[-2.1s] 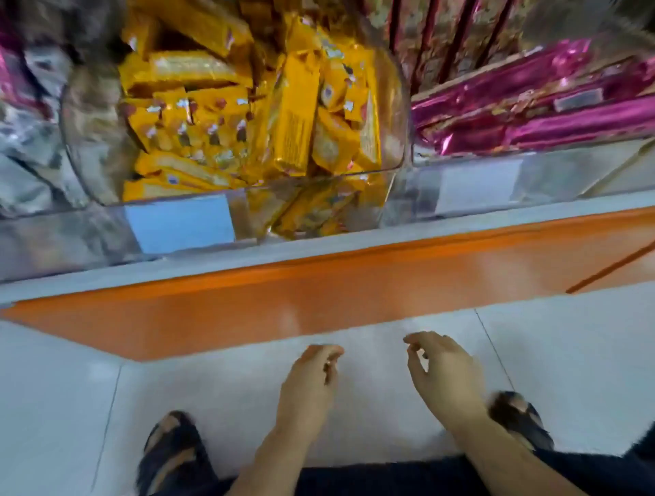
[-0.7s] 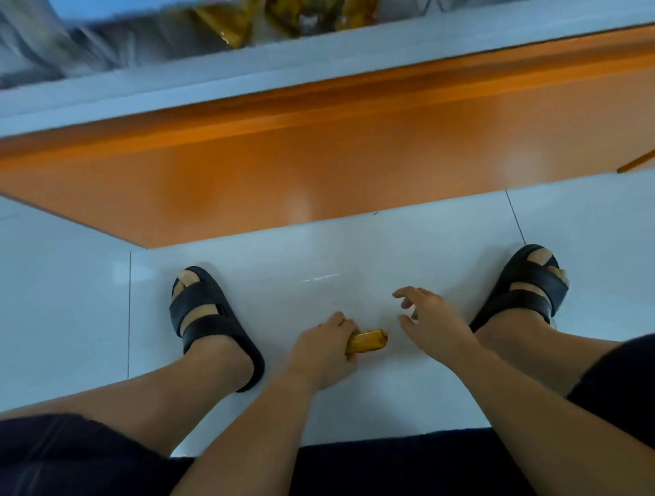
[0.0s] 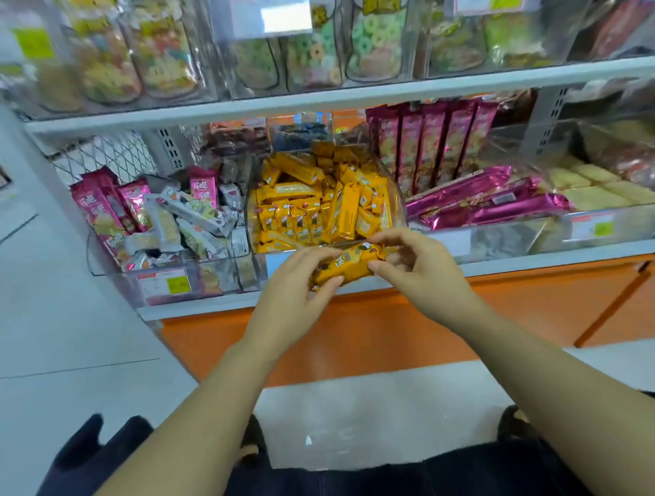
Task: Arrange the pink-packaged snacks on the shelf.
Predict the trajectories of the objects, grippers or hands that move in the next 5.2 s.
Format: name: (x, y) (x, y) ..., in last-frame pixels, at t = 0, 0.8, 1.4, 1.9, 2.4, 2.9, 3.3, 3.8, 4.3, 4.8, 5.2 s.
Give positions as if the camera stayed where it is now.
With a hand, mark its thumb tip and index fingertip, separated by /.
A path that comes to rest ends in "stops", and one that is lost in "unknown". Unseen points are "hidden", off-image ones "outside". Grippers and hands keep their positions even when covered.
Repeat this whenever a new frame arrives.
yellow snack bar: (348, 264) (346, 180) (346, 180) hidden hidden hidden hidden hidden hidden hidden hidden
bunch of white cartoon snack packets: hidden hidden hidden hidden (419, 228) (419, 235) (434, 166) (403, 144) (369, 151) (368, 151) (350, 161)
white cartoon snack packet: hidden hidden hidden hidden hidden hidden (420, 183) (420, 183) (407, 208) (408, 214) (418, 169)
left hand: (340, 278)/(341, 251) (342, 218)/(347, 212) (324, 213)/(328, 192) (326, 215)/(331, 199) (364, 213)/(366, 205) (372, 214)/(375, 214) (400, 178)/(406, 161) (405, 170)/(409, 128) (374, 175)/(370, 144) (373, 181)/(373, 145) (350, 191)/(350, 153)
right hand: (369, 262)/(365, 242) (360, 224)/(352, 218) (326, 231)/(328, 217) (340, 217)/(326, 193) (429, 222)/(430, 218) (428, 243)/(430, 234) (434, 186)/(434, 150) (424, 192)/(417, 159) (402, 236)/(402, 223) (406, 238)/(398, 226) (417, 182)/(428, 176)

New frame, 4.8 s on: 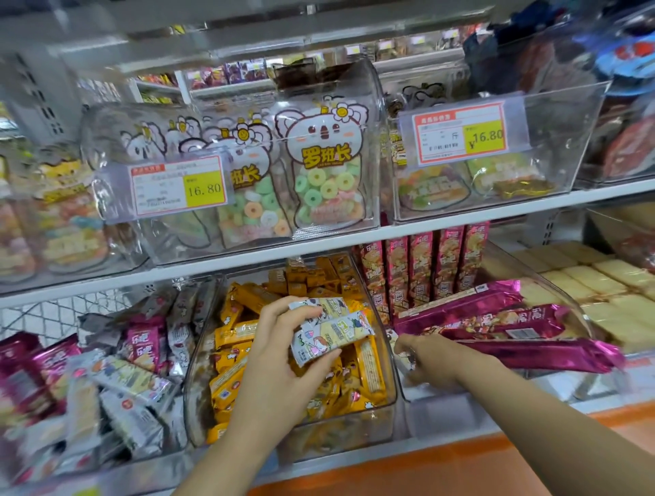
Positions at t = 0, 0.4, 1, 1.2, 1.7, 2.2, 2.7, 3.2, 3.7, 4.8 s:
bunch of white cartoon snack packets: (327, 331) (303, 345) (32, 436) (57, 439) (53, 448) (35, 445) stops
white cartoon snack packet: (403, 356) (406, 314) (108, 384) (114, 355) (152, 371) (163, 414) stops
long pink snack pack: (146, 346) (146, 346) (146, 346) (146, 346) (146, 346) (146, 346) (146, 346) (147, 341) (102, 334) (111, 328)
left hand: (343, 355)/(336, 314) (316, 360)/(306, 325) (109, 427)/(76, 395) (108, 441)/(98, 406) (125, 437)/(122, 387) (123, 441)/(123, 393) (106, 332)/(112, 315) (146, 333)/(147, 316) (99, 305)/(100, 295) (144, 452)/(139, 389)
right hand: (405, 379)/(395, 358) (410, 316)/(421, 308) (138, 377)/(144, 364) (125, 362)/(146, 353) (128, 379)/(155, 337) (115, 445)/(151, 361) (137, 448)/(141, 381) (133, 444)/(141, 380) (118, 442)/(146, 379) (109, 339)/(130, 314)

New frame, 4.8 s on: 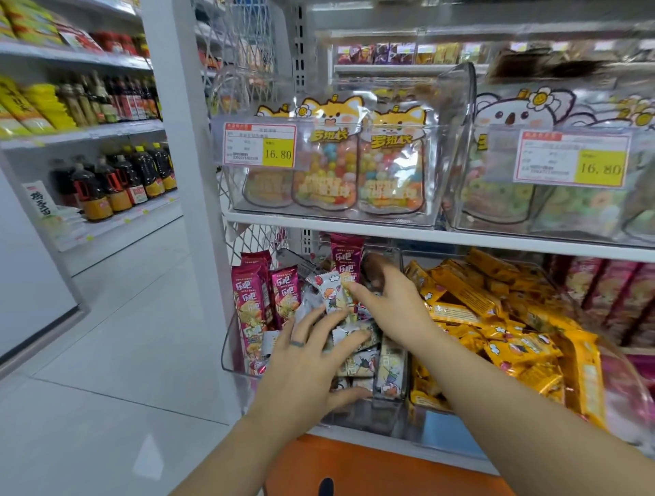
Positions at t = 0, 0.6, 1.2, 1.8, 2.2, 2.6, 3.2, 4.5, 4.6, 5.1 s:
long pink snack pack: (347, 271) (404, 278) (478, 316) (482, 340) (523, 357) outside outside hidden hidden hidden
bunch of long pink snack packs: (260, 305) (260, 305) (260, 305) (260, 305) (260, 305) (260, 305) (260, 305) (253, 287) (252, 288) (250, 299)
left hand: (368, 390)/(361, 333) (365, 394)/(362, 340) (365, 381)/(371, 342) (380, 376)/(360, 313) (397, 385)/(388, 328) (615, 410)/(604, 371) (604, 420)/(607, 392) (247, 338)/(260, 308) (237, 338)/(253, 314) (262, 338)/(226, 294)
right hand: (346, 280)/(354, 263) (413, 264)/(419, 274) (496, 320)/(502, 322) (493, 348)/(503, 334) (542, 367)/(567, 338) outside outside (239, 308)/(252, 264) (238, 310)/(251, 271) (235, 325)/(241, 266)

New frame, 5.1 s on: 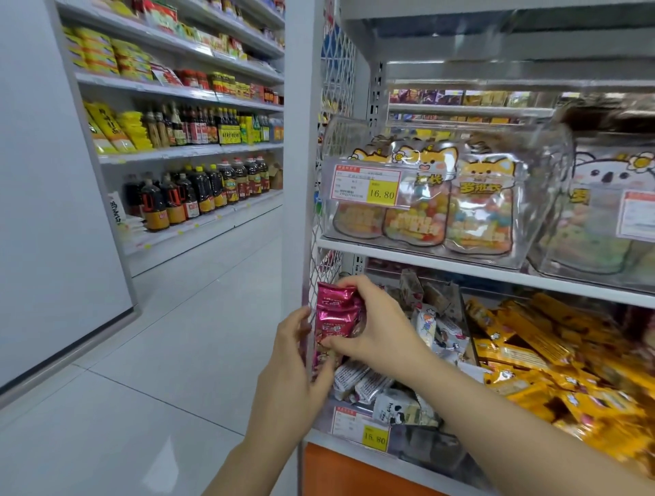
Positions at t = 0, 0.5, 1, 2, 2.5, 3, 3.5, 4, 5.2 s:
bunch of long pink snack packs: (336, 319) (379, 307) (636, 354) outside outside outside outside stops
left hand: (341, 357)/(318, 312) (363, 335)/(365, 271) (594, 408)/(608, 281) outside outside outside outside outside outside
right hand: (319, 342)/(329, 288) (356, 336)/(368, 273) outside outside outside outside outside outside outside

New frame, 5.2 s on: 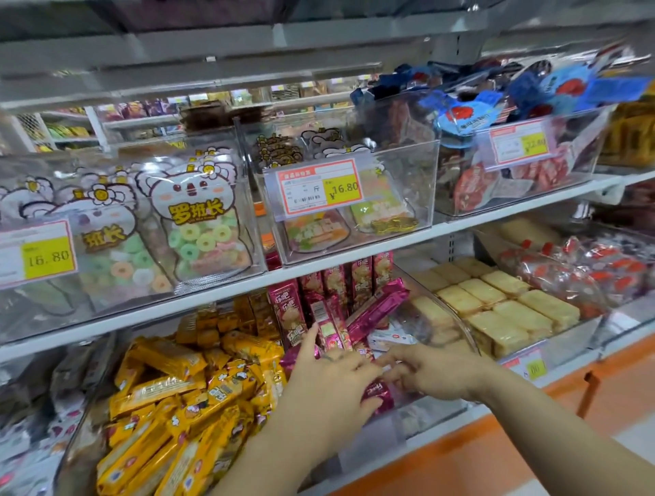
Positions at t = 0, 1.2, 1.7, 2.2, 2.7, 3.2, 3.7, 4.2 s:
bunch of silver snack packets: (391, 337) (386, 340) (402, 338) (369, 329) (89, 445) outside outside outside
long pink snack pack: (377, 389) (391, 373) stops
left hand: (384, 388)/(384, 365) (348, 385)/(350, 390) (345, 374)/(350, 381) (329, 375)/(344, 348) outside outside outside (198, 443)/(223, 413)
right hand: (400, 380)/(371, 371) (402, 359)/(378, 333) (388, 343)/(383, 314) (374, 357)/(364, 308) outside outside outside (229, 450)/(218, 434)

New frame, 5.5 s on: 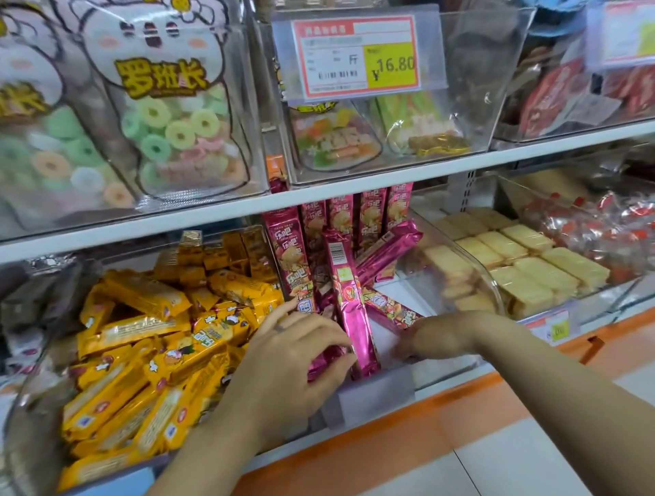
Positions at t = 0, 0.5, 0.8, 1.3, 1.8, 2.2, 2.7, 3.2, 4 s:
silver snack packet: hidden (414, 299) (336, 319) outside outside hidden hidden hidden hidden
long pink snack pack: (385, 252) (385, 252) (385, 252) (385, 252) (385, 252) (385, 252) (385, 252) (391, 235) (450, 324)
left hand: (357, 350)/(357, 347) (379, 372)/(374, 343) (302, 376)/(290, 316) outside outside (119, 365)/(141, 343) (318, 291)/(323, 283) (326, 291)/(330, 276) (459, 337)/(428, 298)
right hand: (385, 359)/(401, 365) (399, 292)/(417, 284) (333, 317)/(353, 283) outside outside (248, 379)/(232, 376) (372, 281)/(375, 250) (400, 238)/(397, 207) (478, 386)/(456, 389)

